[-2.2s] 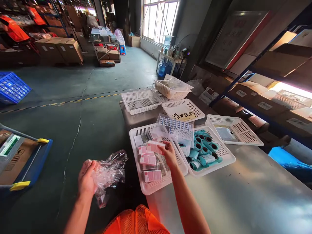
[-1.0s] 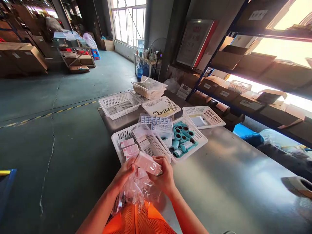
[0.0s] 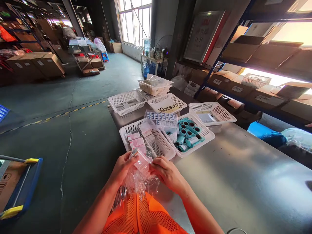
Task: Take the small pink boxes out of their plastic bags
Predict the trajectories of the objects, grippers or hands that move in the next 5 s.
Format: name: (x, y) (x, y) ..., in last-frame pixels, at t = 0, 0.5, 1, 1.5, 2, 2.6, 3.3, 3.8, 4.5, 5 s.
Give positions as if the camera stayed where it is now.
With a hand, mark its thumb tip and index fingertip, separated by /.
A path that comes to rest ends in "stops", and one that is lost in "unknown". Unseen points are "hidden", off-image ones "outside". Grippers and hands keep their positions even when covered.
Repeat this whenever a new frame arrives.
bunch of clear plastic bags: (136, 182) (133, 171) (124, 185) (105, 176) (105, 173) (136, 172) (131, 177) (130, 179) (142, 182) (130, 183)
small pink box: (141, 161) (141, 154) (137, 170) (136, 149) (135, 136) hidden hidden hidden hidden hidden
small pink box: hidden hidden hidden hidden (153, 144) (148, 158) (142, 166) (144, 172) (153, 164) (147, 168)
left hand: (138, 156)/(139, 158) (131, 149)/(135, 149) (121, 159)/(122, 167) (95, 169)/(91, 165) (95, 169)/(97, 167) (141, 160)/(143, 155) (133, 175)/(132, 161) (134, 180)/(138, 166) (143, 166)/(144, 159) (135, 159)/(133, 163)
right hand: (154, 170)/(150, 170) (157, 160)/(154, 162) (143, 175)/(147, 164) unknown

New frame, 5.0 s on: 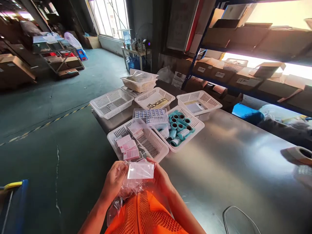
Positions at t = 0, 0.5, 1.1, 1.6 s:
bunch of clear plastic bags: (125, 191) (107, 204) (112, 187) (117, 184)
small pink box: (141, 171) (124, 179) (121, 164) (128, 162)
left hand: (126, 165)/(126, 168) (105, 180)/(97, 191) (100, 165)/(96, 170) (115, 160)/(119, 160)
right hand: (155, 164)/(147, 160) (136, 168)/(134, 165) (141, 160)/(141, 155) (135, 167)/(134, 153)

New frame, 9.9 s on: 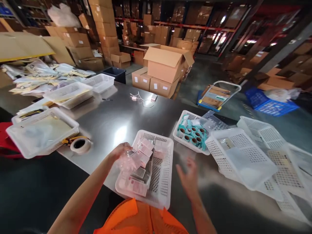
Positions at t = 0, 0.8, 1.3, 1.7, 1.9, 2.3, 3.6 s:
bunch of clear plastic bags: hidden (119, 148) (114, 163) (115, 166) (114, 161) (103, 154) (104, 160)
small pink box: hidden (136, 151) (133, 158) (132, 163) (131, 168) (163, 173) (154, 167)
right hand: (180, 166)/(186, 159) (135, 159)/(141, 149) (135, 169)/(130, 161) (128, 176)/(124, 173) (131, 179)/(124, 175) (158, 175)/(165, 178) (159, 147)/(161, 145)

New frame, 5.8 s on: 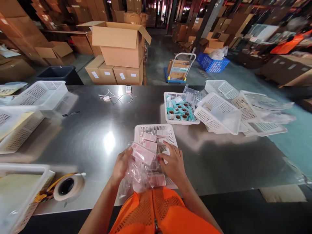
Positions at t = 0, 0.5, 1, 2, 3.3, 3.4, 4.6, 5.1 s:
bunch of clear plastic bags: (135, 177) (124, 180) (114, 182) hidden (129, 182) (131, 183) (124, 191) (129, 185)
small pink box: (143, 154) (154, 149) (172, 157) hidden hidden hidden hidden hidden
small pink box: hidden hidden hidden (147, 150) (134, 157) (131, 159) (129, 166) (142, 178)
right hand: (161, 157)/(159, 157) (155, 159)/(157, 152) (178, 156)/(179, 156) (151, 153)/(152, 146) (153, 159)/(147, 154) (148, 158)/(142, 157) (147, 178)/(145, 175) (152, 194)/(150, 199)

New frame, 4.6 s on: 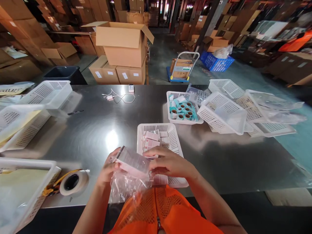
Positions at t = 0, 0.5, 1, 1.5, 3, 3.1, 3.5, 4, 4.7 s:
bunch of clear plastic bags: (128, 187) (132, 182) (137, 177) (140, 172) (120, 175) (123, 182) (123, 182) (128, 189) (140, 204)
small pink box: (133, 163) (146, 175) (140, 153) (141, 148) (166, 164) (166, 164) (166, 164) (166, 164) hidden
small pink box: hidden hidden hidden (164, 134) (164, 134) (163, 134) (164, 132) (158, 143) (134, 184)
right hand: (151, 174)/(149, 172) (157, 190)/(154, 195) (160, 158)/(155, 156) (171, 144)/(169, 153) (162, 136)/(163, 132) (160, 133)/(162, 130) (163, 132)/(164, 128) (153, 160)/(151, 145) (151, 169)/(149, 170)

